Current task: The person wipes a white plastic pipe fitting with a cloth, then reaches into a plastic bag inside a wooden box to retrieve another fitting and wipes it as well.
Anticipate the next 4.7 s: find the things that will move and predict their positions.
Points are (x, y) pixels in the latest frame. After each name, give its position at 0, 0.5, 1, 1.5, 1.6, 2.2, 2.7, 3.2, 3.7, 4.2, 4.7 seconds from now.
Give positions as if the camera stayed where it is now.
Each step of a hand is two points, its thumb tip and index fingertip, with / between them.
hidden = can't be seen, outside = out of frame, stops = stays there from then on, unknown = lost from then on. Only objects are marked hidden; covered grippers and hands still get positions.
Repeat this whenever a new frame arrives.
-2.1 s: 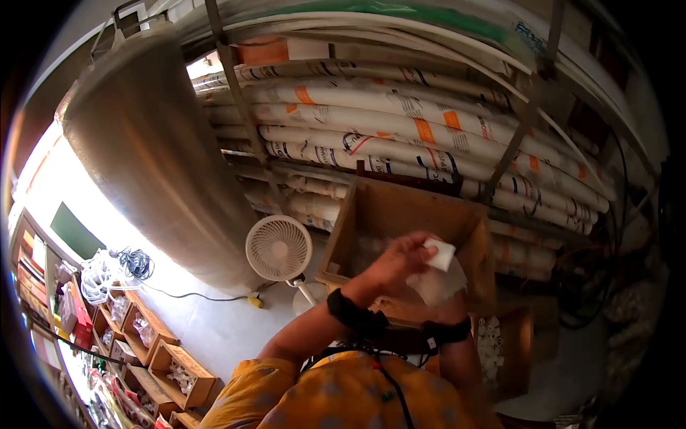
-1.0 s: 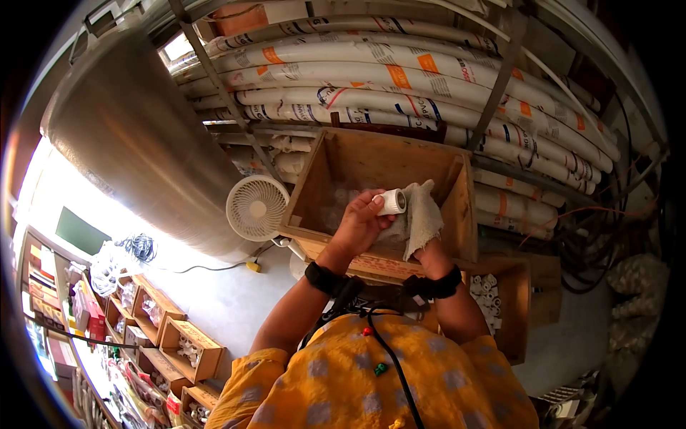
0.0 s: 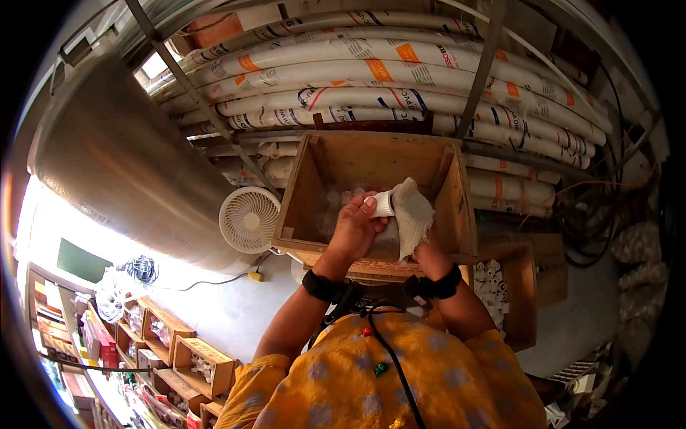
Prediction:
left hand: (372, 199)/(380, 195) (383, 211)/(385, 198) (381, 212)/(381, 194) (392, 224)/(385, 203) stops
right hand: (401, 203)/(394, 196) (404, 207)/(398, 197) (404, 207)/(396, 197) (391, 213)/(392, 200) (393, 209)/(392, 199) (399, 207)/(397, 196) (394, 206)/(392, 194) (405, 201)/(398, 195) (390, 210)/(393, 193) (401, 204)/(397, 196) (400, 203)/(396, 195)

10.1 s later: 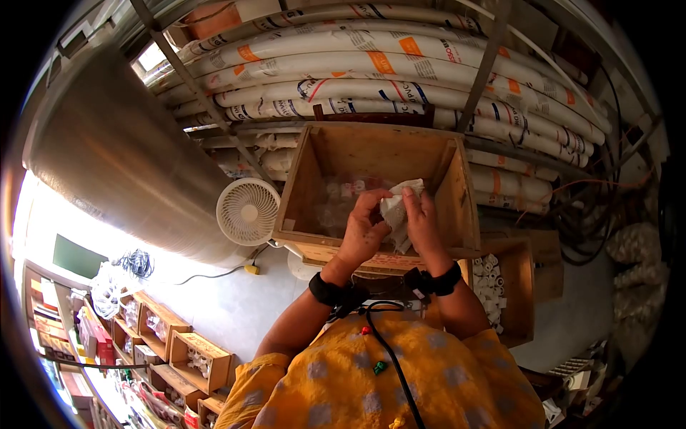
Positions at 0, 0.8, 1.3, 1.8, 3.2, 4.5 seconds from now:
white plastic pipe fitting: (388, 206) (390, 207) (389, 208) (397, 202) (530, 230) hidden
off-white cloth: (401, 211) (401, 207) (400, 202) (409, 193) (513, 243) (500, 235)
left hand: (390, 221)/(390, 196) (390, 222)/(389, 198) (387, 223)/(389, 198) (397, 214)/(393, 199) (381, 203)/(381, 192) (392, 208)/(388, 211)
right hand: (408, 189)/(402, 196) (410, 189)/(407, 201) (403, 193)/(403, 203) (415, 192)/(413, 202) (544, 234)/(533, 223) (516, 225)/(504, 212)

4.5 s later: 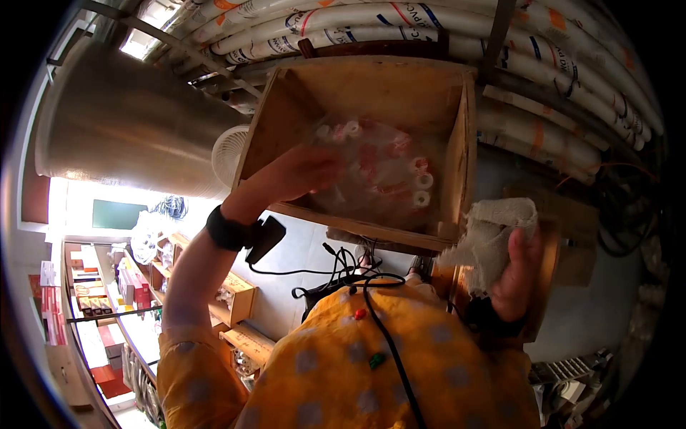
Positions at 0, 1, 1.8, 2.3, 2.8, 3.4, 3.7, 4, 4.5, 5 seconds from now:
white plastic pipe fitting: hidden hidden hidden hidden hidden (301, 167) (316, 164) hidden hidden hidden
off-white cloth: (491, 238) (463, 209) (466, 210) (463, 209) (459, 207) (447, 208) (388, 173) (304, 170) (326, 169) (328, 176)
left hand: (339, 175)/(341, 176) (375, 183)/(377, 187) (399, 181)/(397, 180) (398, 180)/(396, 176) (376, 180)/(378, 178) (282, 174)/(312, 143) (296, 159)/(326, 143) (298, 160)/(318, 149) (293, 170)/(321, 144) (304, 179)/(319, 144)
right hand: (518, 234)/(511, 202) (477, 229)/(492, 195) (479, 223)/(490, 199) (473, 222)/(487, 193) (471, 210)/(475, 186) (473, 202)/(464, 181) (415, 164)/(403, 144) (324, 172)/(319, 153) (342, 162)/(348, 149) (348, 170)/(362, 162)

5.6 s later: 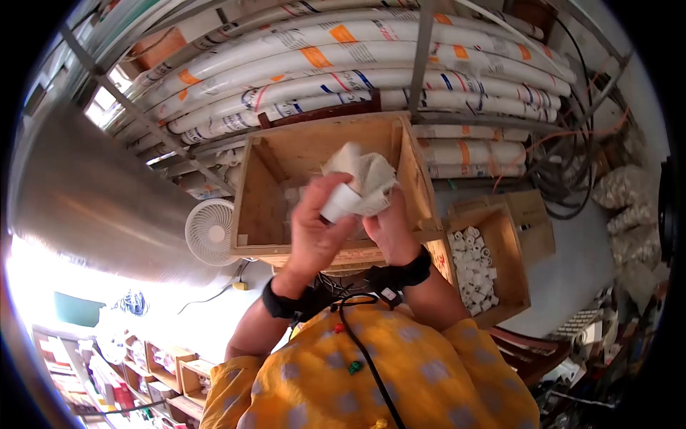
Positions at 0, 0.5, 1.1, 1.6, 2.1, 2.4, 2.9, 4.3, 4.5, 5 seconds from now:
white plastic pipe fitting: (341, 203) (318, 198) (329, 185) (332, 194) (334, 204) (337, 203) (332, 196) (329, 198) stops
off-white cloth: (367, 178) (369, 199) (363, 197) (339, 205) (349, 207) (360, 200) (352, 203) stops
left hand: (349, 217)/(348, 182) (325, 205)/(320, 179) (340, 198)/(327, 172) (333, 203)/(330, 180) (342, 210)/(336, 189) (344, 214)/(338, 188) (333, 211)/(335, 185) (328, 201)/(333, 185) (319, 197)/(325, 181) (324, 200)/(329, 185)
right hand: (369, 179)/(371, 165) (339, 204)/(336, 184) (347, 184)/(341, 170) (338, 186)/(334, 177) (358, 188)/(345, 183) (369, 181)/(352, 184) (359, 184)/(352, 184) (353, 184)/(348, 181) (348, 189)/(345, 181) (343, 195)/(345, 181)

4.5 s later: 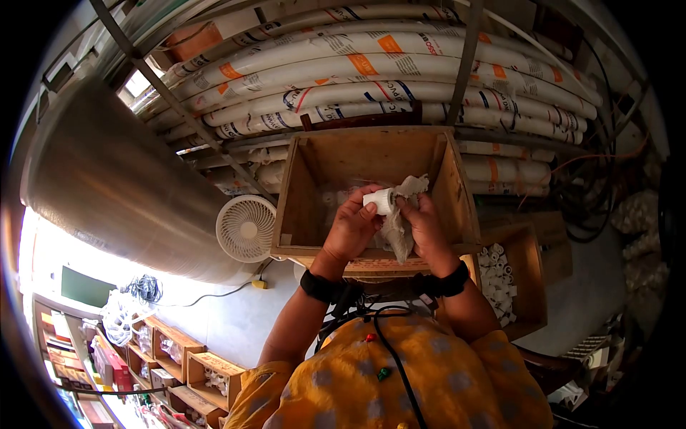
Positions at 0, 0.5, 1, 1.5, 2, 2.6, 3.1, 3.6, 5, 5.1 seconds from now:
white plastic pipe fitting: (378, 202) (380, 205) (383, 208) (378, 205) (382, 206) (380, 207) (377, 204) (384, 208) (439, 229) (434, 221)
off-white cloth: (402, 216) (402, 215) (401, 217) (403, 216) (403, 215) (400, 217) (400, 215) (404, 212) (393, 210) (388, 210)
left hand: (375, 203)/(380, 188) (378, 207)/(383, 192) (382, 211)/(388, 195) (373, 206)/(379, 189) (379, 208)/(385, 193) (377, 210)/(384, 192) (372, 207)/(381, 190) (378, 205)/(390, 191) (437, 248)/(444, 224) (432, 237)/(436, 212)
right hand: (402, 197)/(397, 190) (399, 202)/(398, 189) (407, 192)/(399, 191) (400, 201)/(397, 193) (402, 204)/(399, 193) (407, 192)/(397, 193) (401, 191)/(398, 192) (408, 190)/(392, 191) (408, 224)/(394, 207) (411, 224)/(403, 203)

